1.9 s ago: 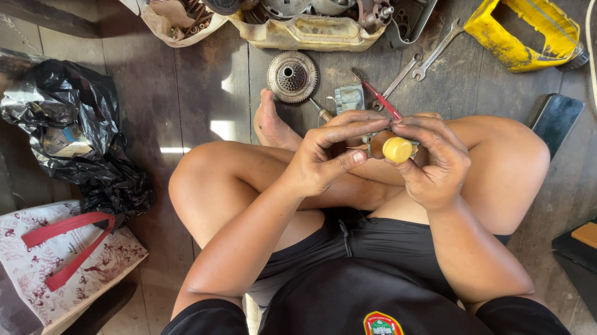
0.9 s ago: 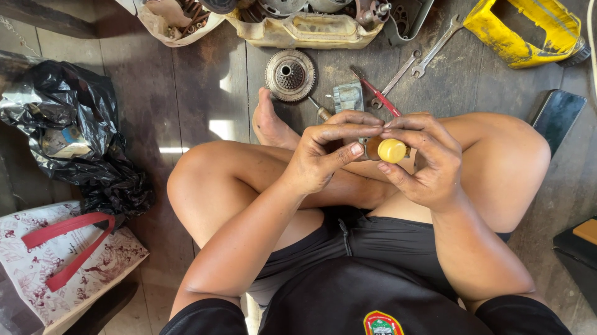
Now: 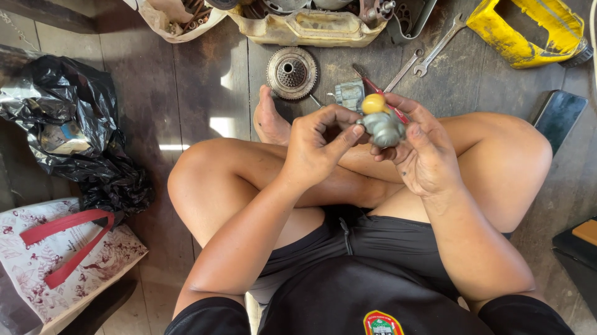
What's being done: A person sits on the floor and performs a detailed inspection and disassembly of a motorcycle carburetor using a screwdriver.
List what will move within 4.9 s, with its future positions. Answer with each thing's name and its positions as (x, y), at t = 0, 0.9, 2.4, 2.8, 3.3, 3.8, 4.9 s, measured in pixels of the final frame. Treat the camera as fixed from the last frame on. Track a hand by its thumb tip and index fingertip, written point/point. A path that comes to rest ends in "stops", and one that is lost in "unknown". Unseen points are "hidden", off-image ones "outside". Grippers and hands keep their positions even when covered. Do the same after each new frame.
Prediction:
small metal carburetor cover with yellow float: (381, 125) (370, 116) (377, 122) (378, 123) (412, 285) (388, 197) (378, 143)
left hand: (361, 129)/(363, 127) (344, 116)/(350, 116) (354, 127)/(358, 125) (359, 128)/(361, 130) (364, 307)/(362, 301) (353, 202)/(346, 203) (370, 166)/(356, 117)
right hand: (415, 125)/(388, 96) (391, 131)/(395, 119) (397, 134)/(399, 117) (399, 137)/(402, 119) (498, 314)/(464, 319) (419, 227)/(433, 186) (404, 152)/(408, 131)

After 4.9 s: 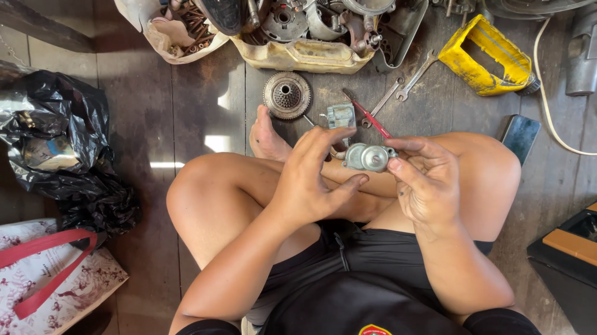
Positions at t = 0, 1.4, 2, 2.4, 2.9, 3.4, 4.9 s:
small metal carburetor cover with yellow float: (368, 157) (309, 75) (296, 58) (285, 53) (292, 68) (307, 80) (316, 85)
grey metal carburetor body: (341, 117) (341, 117) (341, 117) (342, 104) (350, 112) (352, 125) (324, 111)
left hand: (367, 175)/(355, 130) (319, 96)/(309, 63) (317, 71)/(301, 51) (294, 62)/(287, 47) (301, 85)/(289, 65) (311, 96)/(300, 75) (314, 106)/(306, 81)
right hand: (392, 166)/(394, 147) (352, 142)/(364, 122) (328, 156)/(332, 141) (349, 130)/(365, 95) (377, 112)/(371, 102) (367, 116)/(364, 112) (340, 99)/(348, 101)

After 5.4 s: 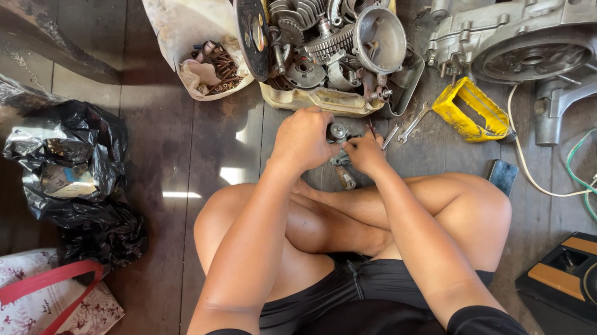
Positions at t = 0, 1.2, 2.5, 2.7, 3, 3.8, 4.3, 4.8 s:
grey metal carburetor body: (341, 154) (343, 152) (347, 145) (351, 149) (363, 145) stops
left hand: (337, 148)/(328, 126) (338, 137)/(336, 116) (339, 137)/(335, 115) (338, 139)/(334, 117) (337, 138)/(331, 118) stops
right hand: (346, 144)/(348, 146) (348, 140)/(352, 140) (349, 150)/(351, 138) (348, 151)/(347, 139) (379, 126)/(385, 133) (389, 131)/(398, 100) (355, 153)/(363, 139) (376, 153)/(369, 144)

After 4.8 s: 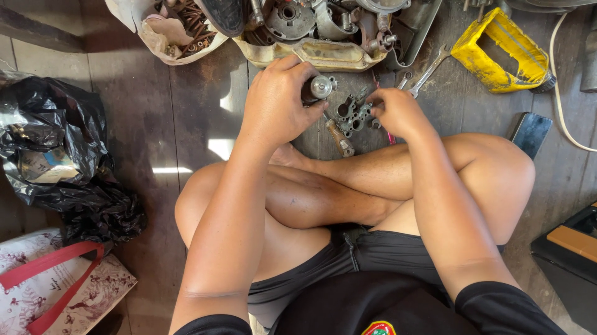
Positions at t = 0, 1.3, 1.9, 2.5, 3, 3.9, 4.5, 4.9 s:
small metal carburetor cover with yellow float: (320, 87) (317, 93) (352, 97) (356, 107) (360, 116) stops
grey metal carburetor body: (355, 114) (299, 243) (340, 237) (402, 240) (411, 245) outside hidden hidden
left hand: (319, 108)/(311, 82) (296, 116)/(314, 87) (352, 115)/(333, 96) (343, 131)/(336, 121) (400, 248)/(413, 121) (359, 296)/(347, 170) (316, 320)/(318, 183) (297, 209)/(361, 153)
right hand: (377, 113)/(370, 102) (387, 189)/(403, 175) (420, 209)/(456, 190) (460, 196)/(466, 177) (464, 204)/(489, 182) (397, 211)/(381, 199) (390, 242)/(363, 253) (376, 250)/(354, 262)

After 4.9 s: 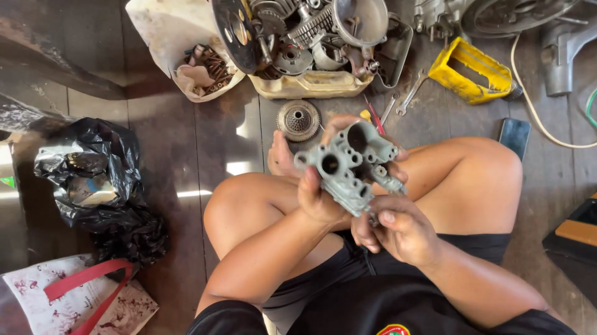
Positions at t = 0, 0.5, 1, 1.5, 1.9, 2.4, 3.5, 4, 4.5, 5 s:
grey metal carburetor body: (352, 166) (341, 149) (335, 133) (321, 104) (260, 101) (260, 98) (264, 106) (266, 107) (269, 109) (273, 113)
screwdriver with brown handle: (323, 158) (323, 158) (323, 158) (323, 158) (344, 151) (371, 145) (345, 179) (352, 183) (358, 183) (361, 193)
left hand: (312, 171)/(360, 127) (295, 143)/(361, 106) (306, 145)/(327, 92) (293, 100)/(305, 80) (218, 96)/(261, 75) (224, 97)/(254, 68) (227, 108)/(254, 76) (242, 103)/(253, 85) (255, 107)/(266, 92) (270, 114)/(261, 86)
right hand: (385, 215)/(367, 233) (355, 220)/(372, 186) (342, 182)/(364, 157) (378, 140)/(383, 113) (345, 171)/(354, 151) (393, 160)/(381, 141) (353, 193)/(360, 171) (362, 196)/(368, 176) (387, 181)/(362, 182) (380, 188)/(355, 203)

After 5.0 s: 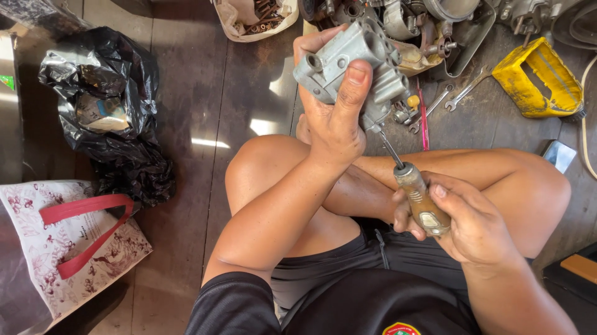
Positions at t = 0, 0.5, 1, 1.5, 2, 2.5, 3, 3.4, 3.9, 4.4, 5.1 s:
grey metal carburetor body: (354, 71) (364, 74) (373, 79) (382, 83) (374, 76) (374, 75) (371, 75) (403, 115) (446, 145) (473, 164) (464, 175)
screwdriver with brown handle: (413, 186) (415, 181) (410, 182) (410, 191) (421, 191) (413, 166) (419, 177) (408, 190) (452, 217) (510, 245) (491, 229)
left hand: (359, 72)/(343, 31) (377, 76)/(355, 34) (389, 83)/(368, 38) (400, 84)/(377, 47) (337, 55)/(380, 43) (336, 59)/(375, 49) (345, 67)/(366, 51) (368, 114)/(422, 69) (407, 116)/(467, 89) (410, 111)/(479, 78) (430, 129)/(469, 136)
right hand: (437, 186)/(400, 194) (411, 209)/(430, 172) (411, 189)/(410, 162) (420, 193)/(401, 170) (420, 219)/(422, 173) (419, 186)/(413, 153) (416, 199)/(413, 155) (407, 203)/(411, 175) (417, 210)/(428, 200) (463, 214)/(474, 209) (456, 222)/(455, 212)

